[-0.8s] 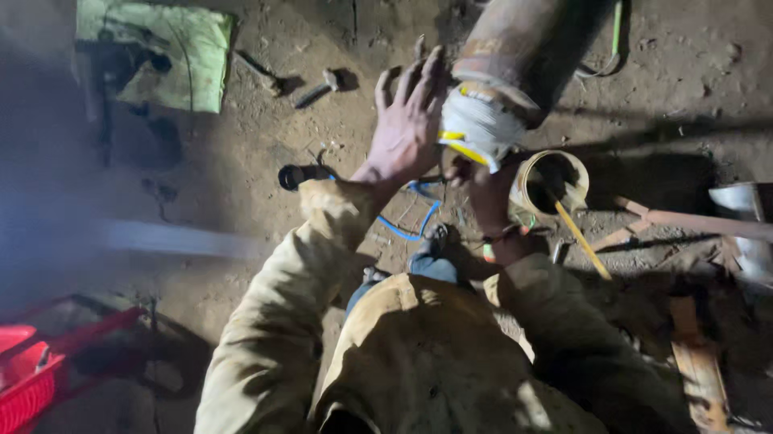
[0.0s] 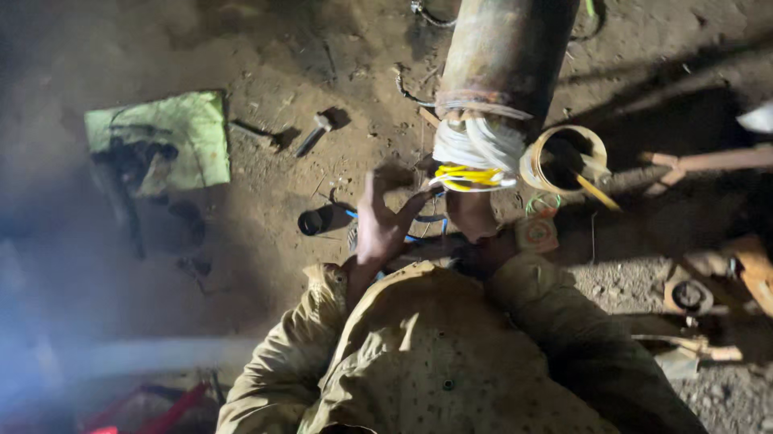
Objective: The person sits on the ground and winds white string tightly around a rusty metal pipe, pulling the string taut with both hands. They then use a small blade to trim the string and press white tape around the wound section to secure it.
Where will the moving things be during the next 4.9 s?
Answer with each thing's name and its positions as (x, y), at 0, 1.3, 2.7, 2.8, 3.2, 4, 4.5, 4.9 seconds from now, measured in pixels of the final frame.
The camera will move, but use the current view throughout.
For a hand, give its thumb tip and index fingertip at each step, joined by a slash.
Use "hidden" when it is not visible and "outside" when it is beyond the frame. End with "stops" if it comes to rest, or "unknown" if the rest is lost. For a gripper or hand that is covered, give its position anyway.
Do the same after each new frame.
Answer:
white winding cord with yellow-sleeved ends: (473, 163) (489, 174) (457, 173) (453, 175) (445, 175) (453, 198) (468, 184) (470, 179)
left hand: (426, 197)/(403, 170) (433, 182)/(435, 161) (435, 187)/(431, 174) (434, 188)/(430, 175) (433, 185)/(424, 168) (441, 188)/(457, 165) (465, 184)/(492, 161) (452, 193)/(479, 178)
right hand: (460, 133)/(444, 120) (540, 169)/(548, 159) (491, 182)/(469, 175) (489, 187)/(461, 179) (461, 181)/(442, 171) (458, 173)/(450, 172) (474, 212)/(505, 185) (486, 193)/(496, 192)

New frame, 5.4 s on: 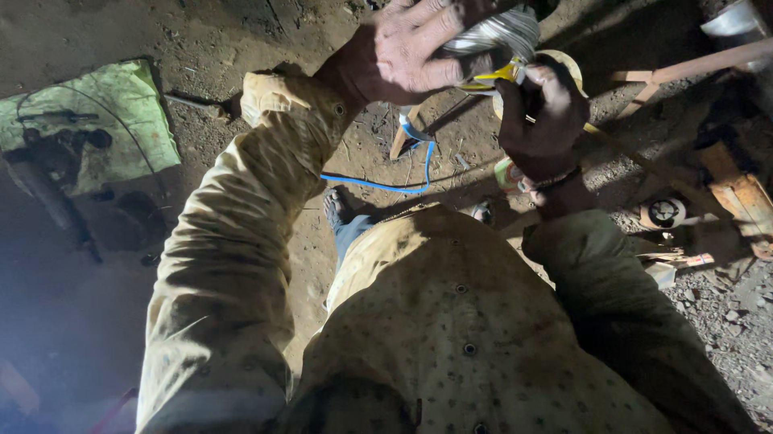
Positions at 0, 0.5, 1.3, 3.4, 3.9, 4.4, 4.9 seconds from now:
white winding cord with yellow-sleeved ends: (495, 53) (534, 68) (526, 88) (518, 63) (495, 55) (489, 68) (488, 68)
white tape strip: hidden hidden hidden (461, 117) (442, 129) (455, 144) (476, 151)
left hand: (457, 79)/(490, 63) (504, 104)/(539, 84) (501, 112)/(515, 71) (486, 79)/(515, 20) (448, 84)/(458, 99) (442, 94)/(452, 118) (416, 94)/(441, 104)
right hand: (499, 69)/(527, 61) (538, 94)/(551, 92) (521, 61)/(564, 16) (444, 109)/(438, 120) (433, 142)/(428, 157) (469, 171)/(483, 158) (469, 163)/(493, 163)

